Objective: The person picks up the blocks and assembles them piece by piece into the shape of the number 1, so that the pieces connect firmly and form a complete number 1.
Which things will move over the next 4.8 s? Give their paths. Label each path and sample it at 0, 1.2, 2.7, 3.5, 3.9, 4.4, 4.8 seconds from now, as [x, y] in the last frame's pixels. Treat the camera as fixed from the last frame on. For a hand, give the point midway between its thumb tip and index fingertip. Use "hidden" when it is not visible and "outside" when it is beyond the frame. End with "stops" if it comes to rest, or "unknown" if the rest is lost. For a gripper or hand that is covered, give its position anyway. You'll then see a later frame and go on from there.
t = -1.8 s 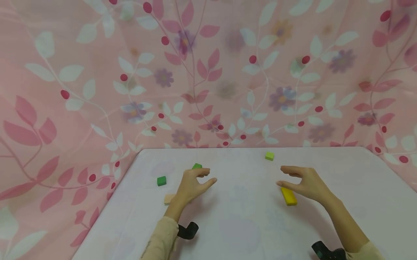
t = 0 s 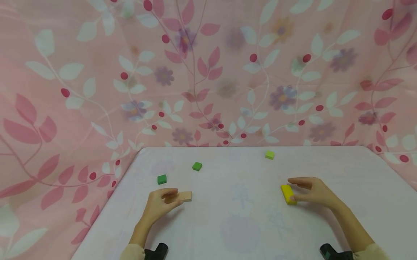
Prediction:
plain wooden rectangular block: [181, 196] [178, 197] [183, 195] [198, 191] [206, 190] [217, 192] [226, 194]
left hand: [178, 197] [170, 200] [172, 200] [186, 196] [194, 195] [205, 196] [213, 199]

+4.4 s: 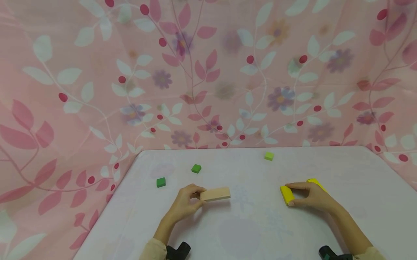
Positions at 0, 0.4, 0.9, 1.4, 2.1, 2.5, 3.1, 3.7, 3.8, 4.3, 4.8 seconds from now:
plain wooden rectangular block: [215, 194] [224, 197] [234, 202] [239, 205] [244, 213] [245, 217] stops
left hand: [204, 198] [211, 201] [222, 205] [227, 209] [233, 215] [234, 218] stops

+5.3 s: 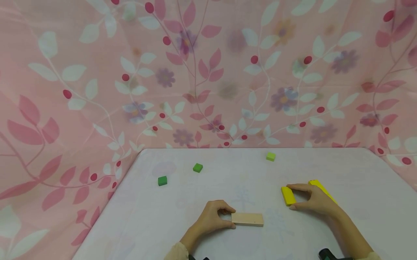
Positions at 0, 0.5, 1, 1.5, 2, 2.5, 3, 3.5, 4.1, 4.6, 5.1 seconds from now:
short yellow block: [289, 196] [288, 195] [283, 193] [275, 193] [265, 193] [257, 194] [251, 199] [250, 201] [249, 203] stops
right hand: [289, 196] [289, 196] [283, 194] [275, 195] [266, 194] [257, 196] [251, 200] [250, 202] [249, 203] stops

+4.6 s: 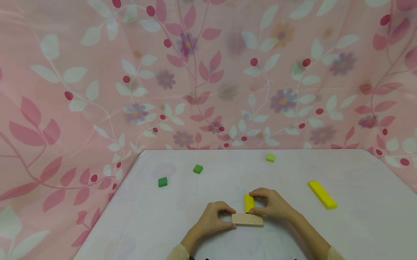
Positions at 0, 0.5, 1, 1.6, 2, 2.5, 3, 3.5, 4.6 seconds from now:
right hand: [248, 204] [246, 204] [248, 204] [248, 205] [248, 205] [248, 205] [248, 205] [248, 205] [287, 194]

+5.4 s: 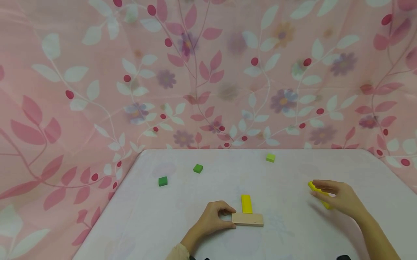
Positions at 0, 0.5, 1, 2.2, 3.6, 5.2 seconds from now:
long yellow block: [322, 194] [322, 194] [322, 194] [315, 194] [311, 190] [275, 181]
right hand: [313, 190] [322, 191] [334, 195] [318, 193] [311, 192] [274, 182]

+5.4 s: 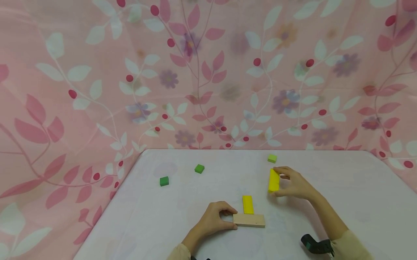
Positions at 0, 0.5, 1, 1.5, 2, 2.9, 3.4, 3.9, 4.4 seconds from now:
long yellow block: [274, 181] [265, 180] [259, 180] [253, 179] [250, 179] [249, 180] [248, 183] stops
right hand: [272, 182] [263, 181] [255, 180] [250, 180] [247, 180] [247, 180] [245, 183] stops

